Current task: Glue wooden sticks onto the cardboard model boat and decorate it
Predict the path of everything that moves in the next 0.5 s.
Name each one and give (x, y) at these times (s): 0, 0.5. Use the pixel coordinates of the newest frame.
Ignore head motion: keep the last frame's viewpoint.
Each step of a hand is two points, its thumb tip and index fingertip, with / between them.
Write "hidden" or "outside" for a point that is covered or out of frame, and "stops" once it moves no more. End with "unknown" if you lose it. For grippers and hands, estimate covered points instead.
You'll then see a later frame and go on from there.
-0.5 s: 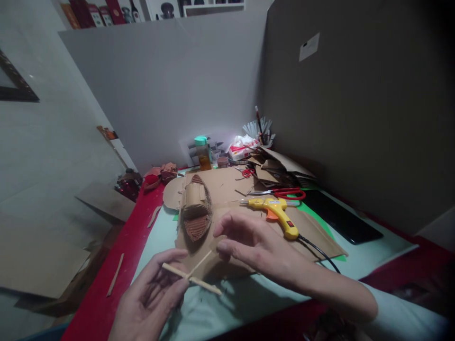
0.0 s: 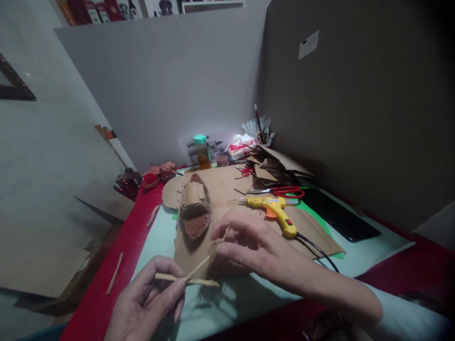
thin wooden stick: (198, 268) (168, 258)
right hand: (215, 249)/(215, 244) (236, 263)/(233, 271)

